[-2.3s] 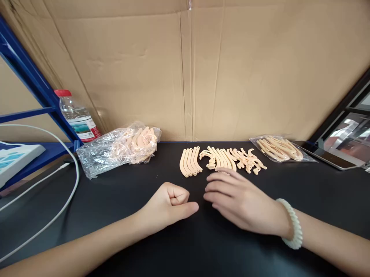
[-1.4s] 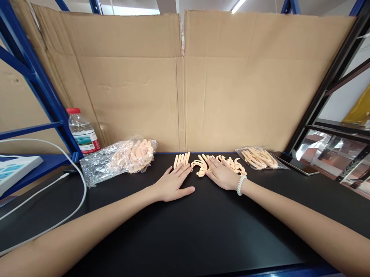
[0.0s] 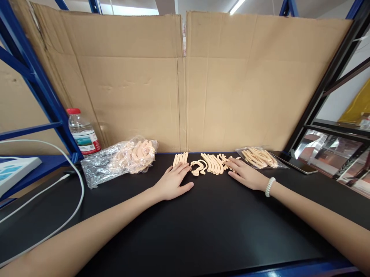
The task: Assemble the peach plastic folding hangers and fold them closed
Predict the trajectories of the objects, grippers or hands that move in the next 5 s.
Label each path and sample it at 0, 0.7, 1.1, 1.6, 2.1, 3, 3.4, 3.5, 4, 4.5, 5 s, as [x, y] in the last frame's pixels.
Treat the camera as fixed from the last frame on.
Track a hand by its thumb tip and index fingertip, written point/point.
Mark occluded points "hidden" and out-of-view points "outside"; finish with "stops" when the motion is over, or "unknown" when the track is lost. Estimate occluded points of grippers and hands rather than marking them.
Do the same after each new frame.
peach plastic hanger hook: [199, 165] [199, 165] [199, 165] [199, 165] [201, 155] [208, 148] [218, 157] [219, 167] [217, 171] [219, 169] [213, 168]
curved peach hanger arm: [175, 161] [175, 161] [175, 161] [174, 165] [176, 163] [175, 166] [174, 164] [174, 164] [179, 160] [182, 164] [195, 169]
left hand: [193, 183]/[192, 169] [193, 183]/[193, 170] [192, 184]/[193, 171] [171, 167]/[176, 162] [176, 164]/[176, 163] [178, 165]/[177, 163] [175, 169]/[174, 174] [173, 169]/[172, 173] [179, 167]/[179, 168] [176, 173]/[175, 169] [197, 173]/[195, 175]
right hand: [230, 173]/[224, 163] [204, 174]/[199, 165] [196, 165]/[192, 165] [210, 159]/[210, 162] [203, 152]/[204, 151] [206, 144]/[206, 145] [218, 153]/[223, 158] [217, 159]/[224, 165] [215, 167]/[218, 171] [212, 178]/[216, 176] [209, 182]/[212, 179]

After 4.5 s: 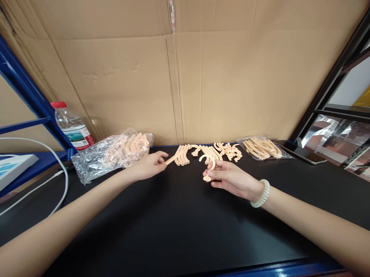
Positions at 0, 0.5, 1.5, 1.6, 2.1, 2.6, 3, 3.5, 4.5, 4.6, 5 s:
peach plastic hanger hook: [210, 164] [197, 159] [191, 158] [190, 159] [191, 162] [192, 162] [190, 162] [176, 158] stops
curved peach hanger arm: [172, 158] [184, 167] [175, 178] [175, 179] [176, 183] [175, 176] [176, 173] [170, 167] stops
left hand: [169, 167]/[168, 163] [189, 168]/[188, 169] [192, 181]/[187, 184] [192, 182]/[187, 186] [194, 185]/[186, 190] [195, 183]/[186, 183] [192, 181]/[185, 171] [191, 175]/[192, 173] [191, 172]/[192, 174] [190, 172]/[189, 175] [191, 175]/[188, 176]
right hand: [205, 172]/[211, 169] [202, 177]/[206, 174] [198, 179]/[198, 178] [198, 179]/[199, 178] [195, 181]/[199, 181] [195, 178]/[197, 181] [195, 178]/[194, 178] [206, 164]/[205, 163] [212, 152]/[207, 154] [216, 149]/[211, 149] [208, 162]/[207, 162]

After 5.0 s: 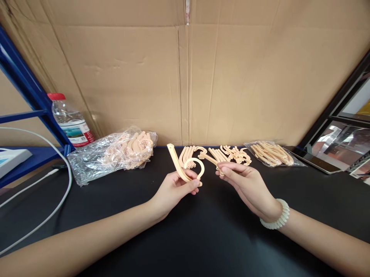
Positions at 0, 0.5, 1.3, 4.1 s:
peach plastic hanger hook: [199, 168] [200, 176] [200, 184] [209, 171]
curved peach hanger arm: [179, 168] [177, 178] [181, 180] [188, 194]
curved peach hanger arm: [213, 162] [224, 166] [220, 172] [229, 189]
left hand: [202, 181]/[198, 182] [205, 189]/[201, 185] [208, 197]/[205, 194] [176, 195]/[181, 198]
right hand: [222, 168]/[219, 167] [211, 183]/[212, 179] [211, 186]/[208, 185] unknown

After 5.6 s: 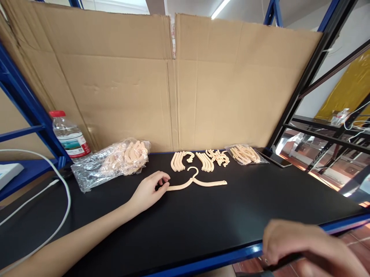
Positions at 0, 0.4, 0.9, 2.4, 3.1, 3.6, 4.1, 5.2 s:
peach plastic hanger hook: [190, 155] [190, 155] [191, 157] [203, 149] [203, 174] [201, 177] [203, 176] [194, 175]
curved peach hanger arm: [172, 162] [173, 162] [173, 162] [165, 162] [175, 189] [177, 197] [176, 190] [172, 184]
left hand: [168, 183]/[169, 182] [171, 171]/[175, 166] [172, 171]/[177, 166] [163, 167]/[166, 158] [184, 194]/[186, 192] [188, 197]/[188, 197] [188, 193]/[187, 195] [192, 190]/[192, 187]
right hand: [277, 272]/[259, 263] [206, 153]/[203, 157] [193, 162]/[188, 156] [202, 159]/[204, 158] [200, 186]/[198, 188] [198, 188]/[198, 191] [197, 187]/[198, 190] [206, 166]/[202, 165]

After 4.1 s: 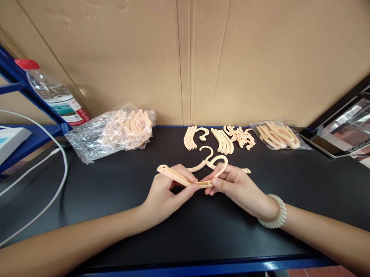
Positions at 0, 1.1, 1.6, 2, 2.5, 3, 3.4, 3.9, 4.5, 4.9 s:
peach plastic hanger hook: [223, 165] [208, 161] [209, 161] [210, 162] [207, 162] [207, 166] [208, 172] [208, 174] [204, 166] [200, 161]
curved peach hanger arm: [182, 180] [176, 170] [178, 169] [179, 168] [178, 169] [177, 170] [178, 173] [176, 175] [174, 171] [174, 171]
curved peach hanger arm: [218, 138] [218, 138] [219, 138] [235, 138] [221, 138] [223, 162] [224, 165] [226, 168] [221, 167] [231, 173]
left hand: [198, 184]/[197, 187] [204, 182]/[204, 175] [205, 182]/[204, 177] [206, 184]/[203, 180] [205, 186]/[202, 181] [205, 187]/[202, 184] [207, 191]/[204, 188] [208, 190]/[205, 191] [205, 186]/[201, 183] [203, 184]/[197, 180]
right hand: [211, 180]/[213, 181] [224, 149]/[218, 146] [222, 146]/[216, 147] [250, 134]/[243, 131] [231, 154]/[228, 150] [211, 181]/[206, 177] [210, 186]/[206, 181] [208, 191]/[207, 186] [206, 190]/[208, 187] [216, 182]/[220, 178]

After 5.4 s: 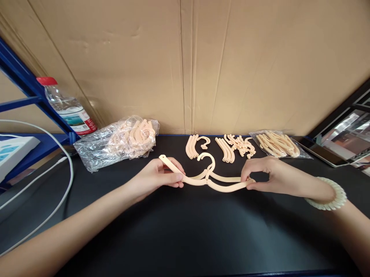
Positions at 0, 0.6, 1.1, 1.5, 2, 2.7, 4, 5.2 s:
curved peach hanger arm: [228, 179] [228, 179] [230, 172] [228, 172] [227, 170] [230, 171] stops
curved peach hanger arm: [184, 178] [189, 186] [189, 180] [187, 173] stops
curved peach hanger arm: [230, 189] [232, 187] [231, 181] [228, 176] [227, 174] [231, 175] stops
left hand: [187, 178]/[183, 176] [181, 183]/[180, 185] [180, 176]/[184, 179] [177, 172]/[181, 174] [178, 174]/[181, 175] [172, 164]/[172, 167] [172, 166]/[170, 169] [171, 167]/[169, 172]
right hand: [246, 186]/[246, 187] [248, 183]/[253, 185] [244, 176]/[248, 178] [244, 174]/[246, 176] [245, 171]/[245, 172] [249, 158]/[253, 163] [253, 153]/[260, 163] [267, 141]/[272, 153]

